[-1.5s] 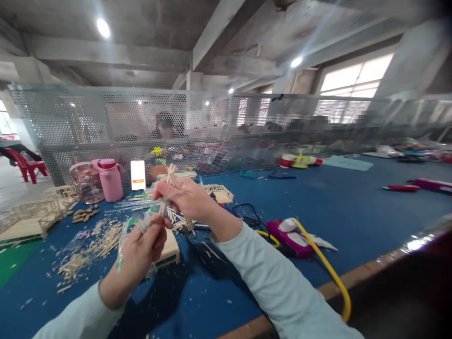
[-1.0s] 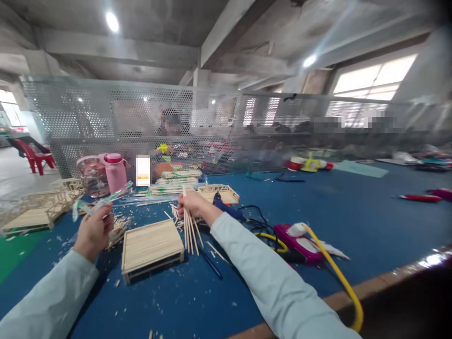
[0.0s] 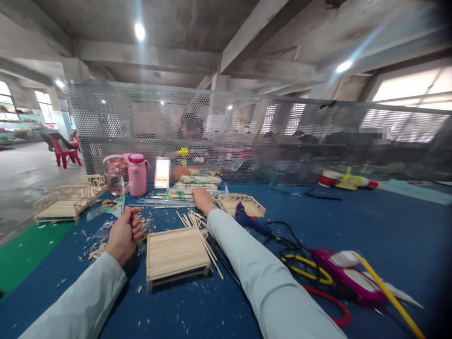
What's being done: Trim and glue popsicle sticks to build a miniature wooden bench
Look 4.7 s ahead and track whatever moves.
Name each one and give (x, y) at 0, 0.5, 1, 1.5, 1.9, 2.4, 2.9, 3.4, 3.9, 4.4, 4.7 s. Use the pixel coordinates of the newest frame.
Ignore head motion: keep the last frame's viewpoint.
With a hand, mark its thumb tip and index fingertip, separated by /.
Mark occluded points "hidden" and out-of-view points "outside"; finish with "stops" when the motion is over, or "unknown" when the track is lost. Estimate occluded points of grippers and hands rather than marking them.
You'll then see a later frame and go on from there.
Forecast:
clear and green plastic wrappers: (113, 204) (112, 205) (111, 202) (118, 228) (169, 254) (129, 211) (114, 211) (113, 212) (158, 214) (196, 253) (178, 248)
pair of wooden chopsticks: hidden (184, 193) (162, 194) (145, 205) (201, 213) (206, 233) hidden hidden hidden hidden hidden
pair of wooden chopsticks: hidden hidden hidden hidden hidden hidden (188, 192) (176, 178) (176, 207) (230, 220) (234, 230)
left hand: (131, 206)/(139, 210) (130, 205)/(137, 209) (134, 196)/(143, 193) (161, 213)/(166, 228) (197, 257)/(198, 274) (152, 211)/(155, 202) (141, 210)/(146, 214) (140, 203)/(149, 211) (181, 208)/(183, 216) (217, 263)/(217, 281) (194, 241)/(191, 253)
right hand: (191, 198)/(192, 194) (192, 198)/(193, 193) (179, 212)/(174, 213) (163, 245)/(166, 263) (203, 192)/(202, 216) (202, 196)/(205, 211) (191, 198)/(193, 194) (188, 189)/(183, 190) (186, 248)/(189, 269) (238, 190)/(234, 207) (230, 194)/(232, 206)

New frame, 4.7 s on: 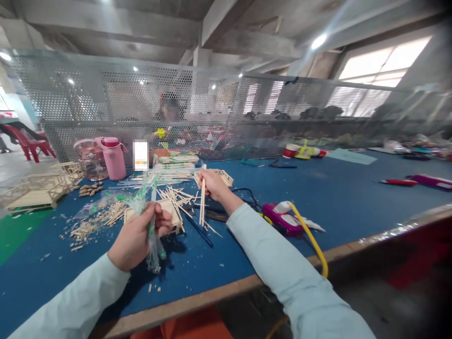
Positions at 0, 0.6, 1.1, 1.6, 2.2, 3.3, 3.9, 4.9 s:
clear and green plastic wrappers: (147, 209) (143, 195) (172, 229) (165, 227) (176, 197) (174, 215) (159, 221) (159, 218)
left hand: (160, 202)/(159, 213) (159, 193)/(170, 198) (178, 220)/(185, 198) (177, 221)/(189, 207) (154, 200)/(165, 204) (165, 216)/(170, 211) (156, 201)/(159, 192) (166, 215)/(173, 208)
right hand: (200, 166)/(201, 177) (189, 173)/(188, 180) (165, 241)/(168, 244) (156, 257)/(157, 246) (170, 197)/(169, 216) (165, 215)/(171, 237) (165, 225)/(166, 213) (165, 210)/(163, 210)

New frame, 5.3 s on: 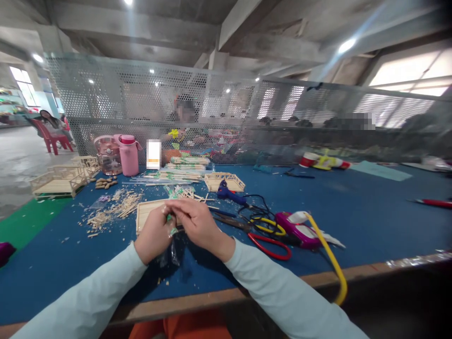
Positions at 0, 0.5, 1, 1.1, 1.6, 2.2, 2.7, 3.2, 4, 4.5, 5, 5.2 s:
miniature wooden bench platform: (152, 213) (152, 213) (152, 213) (152, 213) (152, 213) (152, 213) (152, 213) (152, 213) (152, 213) (164, 217) (160, 213) (158, 209)
clear and green plastic wrappers: (172, 226) (172, 215) (171, 219) (172, 220) (173, 222) (176, 215) (181, 206) (174, 190) (252, 290) (255, 312) hidden hidden
left hand: (176, 214)/(181, 221) (174, 215)/(182, 218) (176, 212)/(180, 219) (177, 214)/(184, 218) (173, 215)/(186, 216) (175, 214)/(183, 213) (184, 211)/(185, 217) (152, 183)/(163, 188) (135, 178)/(139, 180) (152, 205)/(152, 206) (151, 200)/(146, 193) (147, 198)/(143, 190)
right hand: (176, 210)/(164, 208) (176, 203)/(172, 216) (175, 204)/(176, 205) (173, 206)/(172, 208) (170, 211)/(164, 216) (183, 204)/(183, 217) (185, 199)/(186, 201) (190, 190)/(190, 193) (238, 257)/(239, 254) (236, 285)/(226, 275) (185, 207)/(189, 200) (187, 204)/(191, 199)

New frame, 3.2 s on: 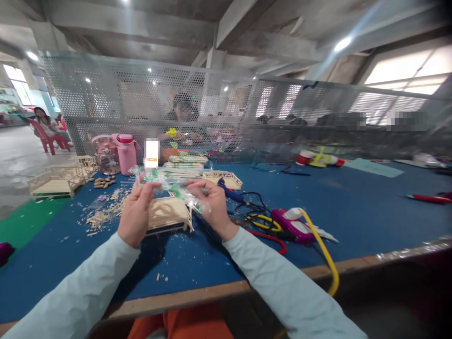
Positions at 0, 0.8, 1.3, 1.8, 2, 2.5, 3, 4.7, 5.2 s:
miniature wooden bench platform: (167, 214) (167, 214) (162, 216) (158, 212) (156, 208) (157, 209) (157, 211) (145, 215) (145, 215)
clear and green plastic wrappers: (172, 188) (247, 282) (250, 304) hidden hidden hidden hidden hidden hidden
single wooden stick: hidden hidden hidden hidden hidden hidden (190, 193) (248, 230) (246, 223)
red-handled scissors: (263, 237) (263, 237) (263, 237) hidden hidden hidden hidden (246, 226) (247, 228)
left hand: (150, 182)/(161, 186) (134, 177)/(138, 179) (151, 204)/(150, 205) (149, 199)/(144, 192) (146, 196)/(141, 189) (147, 201)/(143, 193) (147, 202)/(145, 198) (123, 184)/(119, 186) (145, 241)/(138, 228)
right hand: (187, 188)/(188, 191) (233, 251)/(234, 249) (233, 279)/(223, 270) (184, 205)/(187, 199) (185, 203)/(189, 197) (206, 203)/(210, 203) (193, 199)/(194, 206) (263, 234)/(257, 222) (261, 230)/(257, 221)

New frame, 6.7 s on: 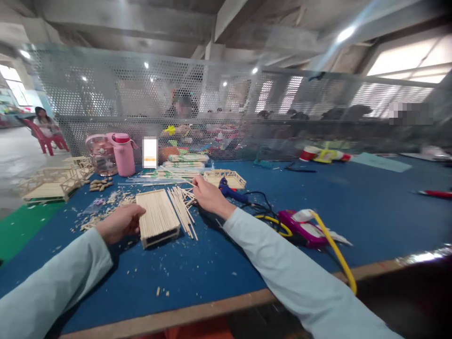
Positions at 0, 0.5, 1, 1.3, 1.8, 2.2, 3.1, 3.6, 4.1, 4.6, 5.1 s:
miniature wooden bench platform: (158, 217) (148, 219) (149, 218) (156, 216) (159, 213) (159, 213) (135, 212) (143, 226) (147, 228) (155, 242) (160, 247)
single wooden stick: (186, 179) (221, 204) (206, 216) (205, 206) (154, 215) (170, 207) (194, 183) (181, 198) (187, 194) (182, 197) (187, 192)
left hand: (147, 214)/(147, 212) (140, 215)/(138, 212) (141, 214)/(142, 208) (148, 210)/(153, 205) (115, 202)/(116, 189) (134, 212)/(137, 207) (131, 224)/(133, 224) (153, 241)/(153, 230) (142, 200)/(141, 198) (149, 211)/(145, 219) (153, 207)/(152, 210)
right hand: (193, 189)/(191, 189) (230, 201)/(237, 202) (218, 220)/(219, 222) (216, 210)/(218, 212) (173, 209)/(170, 213) (189, 199)/(190, 205) (194, 195)/(197, 204) (184, 211)/(187, 219) (189, 208)/(193, 214) (183, 209)/(183, 216) (187, 199)/(193, 208)

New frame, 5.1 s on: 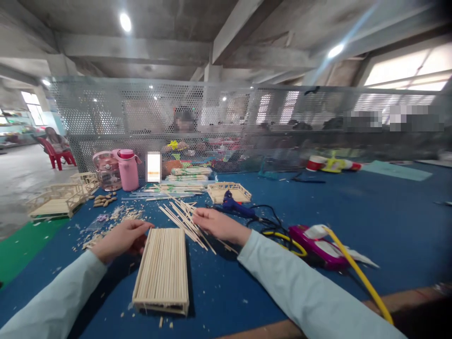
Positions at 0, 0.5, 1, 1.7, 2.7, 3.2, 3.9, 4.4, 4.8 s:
miniature wooden bench platform: (162, 269) (162, 269) (162, 269) (162, 269) (162, 269) (162, 269) (162, 269) (156, 246) (160, 249)
single wooden stick: (189, 208) (171, 224) (175, 227) (176, 227) (176, 229) (174, 230) (173, 223) (183, 216) (175, 225)
left hand: (155, 224)/(154, 227) (153, 219)/(151, 227) (154, 221)/(156, 226) (159, 226)/(158, 229) (158, 226)/(159, 228) (159, 229)/(160, 232) (151, 216)/(150, 220) (154, 223)/(145, 213) (157, 214)/(160, 204)
right hand: (189, 215)/(196, 225) (200, 225)/(195, 228) (203, 227)/(199, 230) (200, 227)/(197, 231) (200, 230)/(199, 236) (194, 231)/(191, 237) (190, 224)/(189, 230) (196, 218)/(195, 224) (190, 225)/(187, 226)

